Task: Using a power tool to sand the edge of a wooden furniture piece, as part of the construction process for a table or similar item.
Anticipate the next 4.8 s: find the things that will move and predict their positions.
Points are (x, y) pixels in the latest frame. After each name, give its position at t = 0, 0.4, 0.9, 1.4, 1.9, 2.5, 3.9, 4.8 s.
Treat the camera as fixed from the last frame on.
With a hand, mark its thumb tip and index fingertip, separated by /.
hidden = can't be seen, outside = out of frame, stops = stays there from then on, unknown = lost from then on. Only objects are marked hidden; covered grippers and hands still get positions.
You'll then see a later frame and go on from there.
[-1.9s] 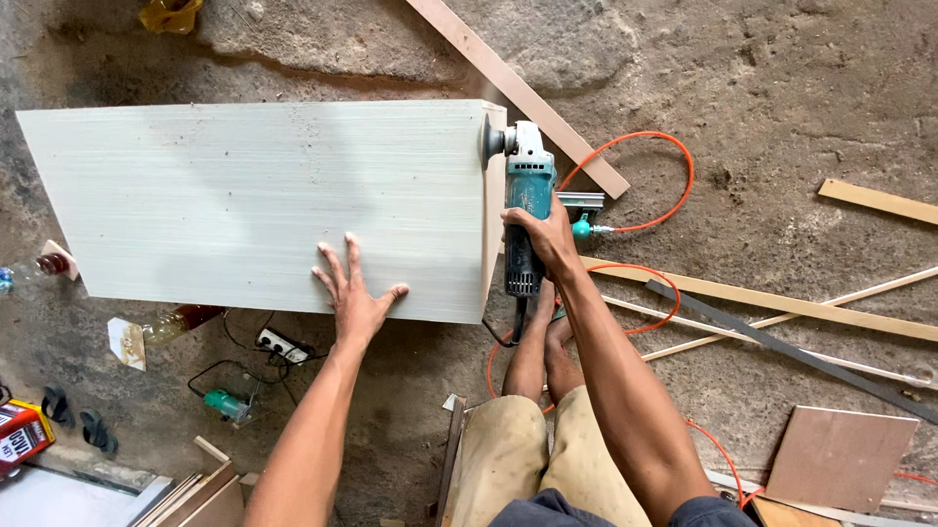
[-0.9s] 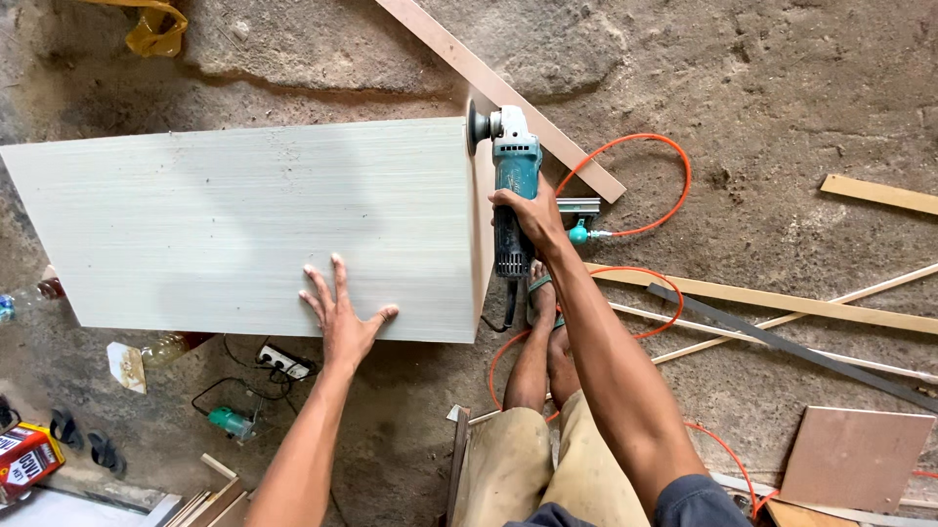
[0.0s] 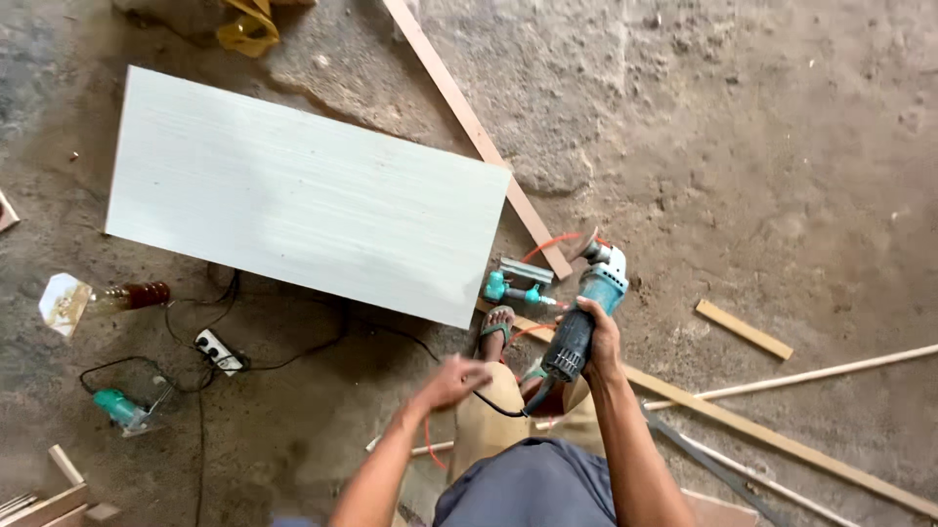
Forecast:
teal angle grinder with sanding disc and black cord: (589, 307) (655, 249) (737, 64) (643, 53) (564, 125) (561, 135) (522, 140) (552, 142)
left hand: (494, 375)/(493, 378) (428, 422)/(429, 420) (499, 320)/(495, 319) (497, 248)/(469, 268) (466, 245)/(444, 262) (479, 247)/(442, 265) (484, 250)/(443, 265) (487, 251)/(441, 268)
right hand: (578, 300)/(571, 309) (644, 241)/(633, 258) (729, 68)/(715, 91) (636, 65)/(637, 69) (556, 146)/(559, 140) (559, 158)/(561, 154) (519, 160)/(517, 149) (551, 161)/(529, 139)

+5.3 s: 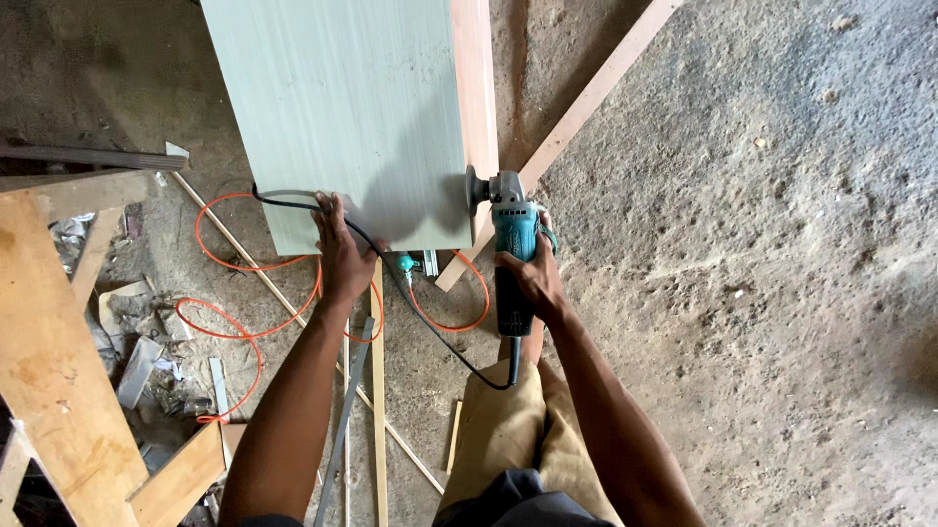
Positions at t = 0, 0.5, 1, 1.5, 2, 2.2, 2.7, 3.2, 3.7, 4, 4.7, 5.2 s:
teal angle grinder with sanding disc and black cord: (514, 246) (513, 208) (509, 151) (503, 79) (497, 17) outside outside outside outside outside outside outside
left hand: (384, 243)/(335, 198) (384, 246)/(336, 204) (405, 235)/(333, 191) (387, 168)/(317, 147) (381, 101)/(294, 60) (379, 112)/(291, 69) (381, 110)/(293, 72) (381, 115)/(294, 72) (380, 108)/(292, 65) (388, 112)/(292, 66) (386, 126)/(293, 83) (380, 122)/(290, 73)
right hand: (482, 263)/(507, 239) (484, 218)/(513, 207) (470, 158)/(500, 158) (468, 85)/(495, 87) (465, 25)/(489, 28) outside outside outside outside outside outside outside

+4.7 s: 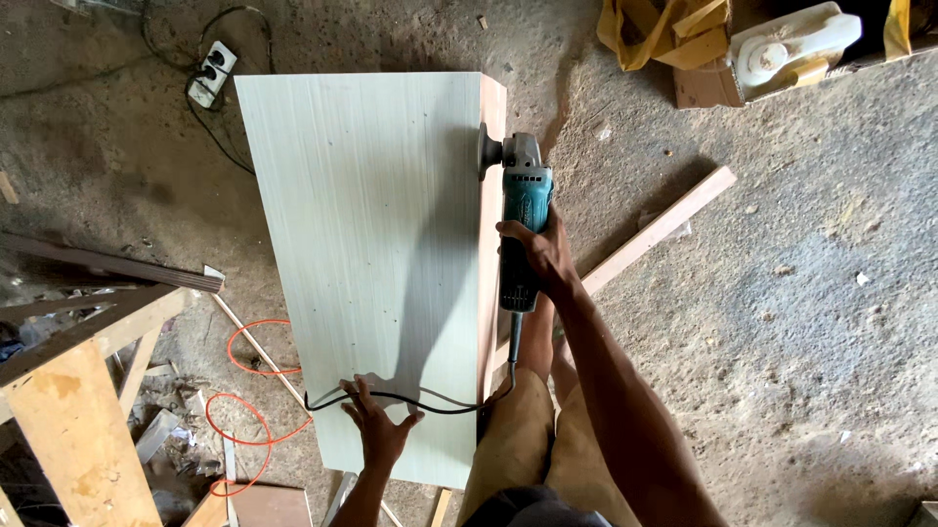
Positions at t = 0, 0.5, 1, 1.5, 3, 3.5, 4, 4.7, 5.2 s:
teal angle grinder with sanding disc and black cord: (525, 214) (526, 174) (528, 155) (529, 165) (523, 505) outside (513, 526) (516, 469) (521, 411)
left hand: (423, 412)/(355, 377) (419, 411)/(355, 375) (418, 412)/(356, 377) (418, 412)/(356, 376) (395, 437)/(365, 403) (393, 426)/(369, 401) (392, 429)/(370, 405) (391, 444)/(369, 415) (416, 476)/(371, 422)
right hand: (501, 227)/(515, 211) (504, 187)/(518, 174) (504, 165)/(518, 156) (513, 175)/(511, 172) (508, 516)/(509, 496) outside/(504, 524) outside/(507, 519) (495, 480)/(509, 463) (489, 424)/(507, 403)

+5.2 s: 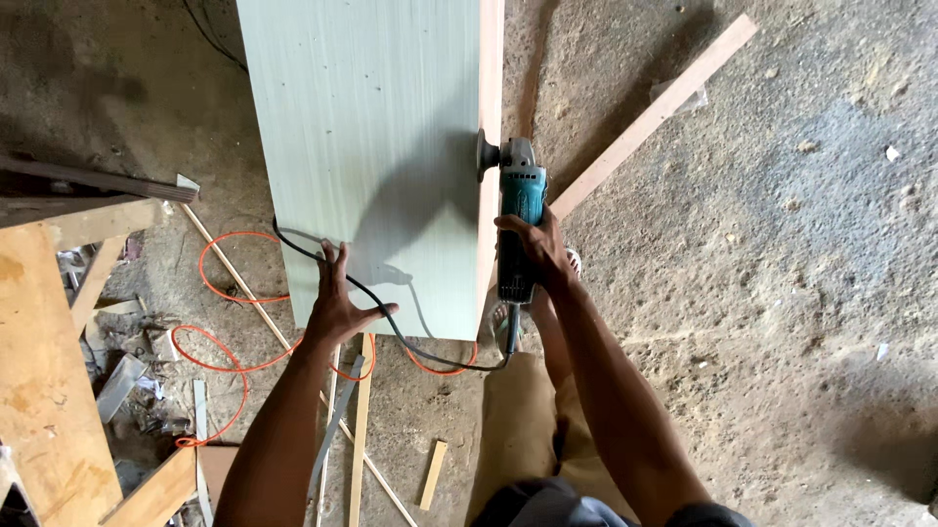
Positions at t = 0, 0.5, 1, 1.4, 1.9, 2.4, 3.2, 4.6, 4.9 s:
teal angle grinder with sanding disc and black cord: (522, 212) (523, 131) (523, 9) outside outside outside outside hidden hidden
left hand: (397, 310)/(342, 245) (395, 297)/(339, 244) (385, 286)/(331, 238) (384, 255)/(326, 231) (374, 201)/(316, 201) (352, 137)/(300, 160) outside unknown
right hand: (484, 220)/(506, 214) (499, 138)/(515, 137) (505, 46)/(506, 16) outside outside outside outside unknown

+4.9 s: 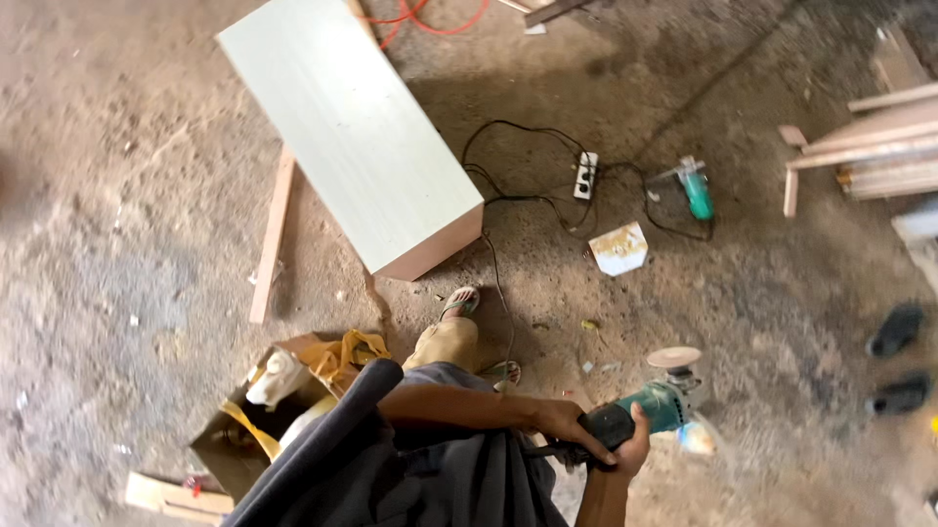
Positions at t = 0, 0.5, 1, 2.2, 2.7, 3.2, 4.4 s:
teal angle grinder with sanding disc and black cord: (642, 413) (637, 309) (623, 172) hidden hidden outside outside
left hand: (611, 459)/(593, 463) (602, 351)/(596, 359) (598, 216)/(594, 258) (460, 139)/(468, 150) (419, 105)/(441, 120) (408, 107)/(418, 111) (417, 142)/(437, 147)
right hand: (643, 405)/(616, 412) (664, 317)/(633, 302) (583, 176)/(606, 148) unknown

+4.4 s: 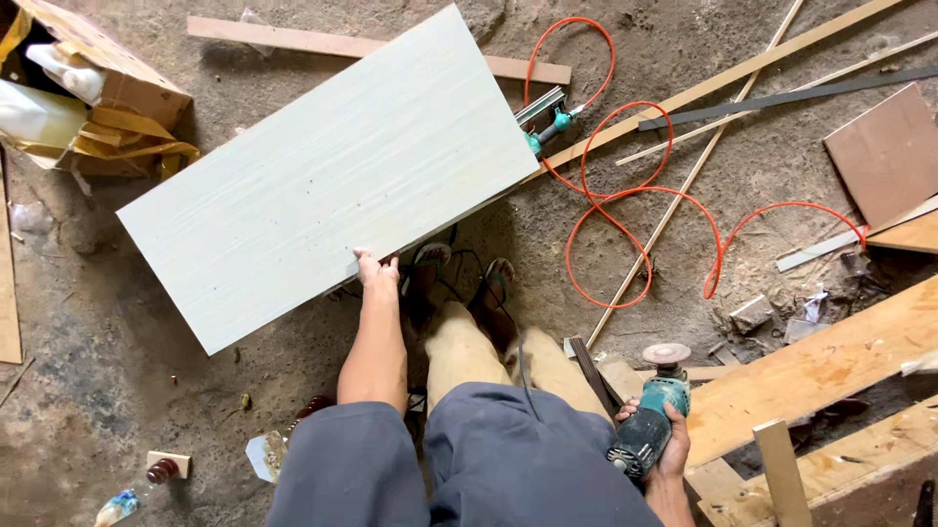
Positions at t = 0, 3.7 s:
teal angle grinder with sanding disc and black cord: (654, 419) (483, 326)
white laminated wooden shelf cabinet: (334, 179) (266, 10)
left hand: (352, 249)/(369, 265) (387, 233)/(368, 246)
right hand: (667, 406)/(639, 400) (472, 333)/(461, 326)

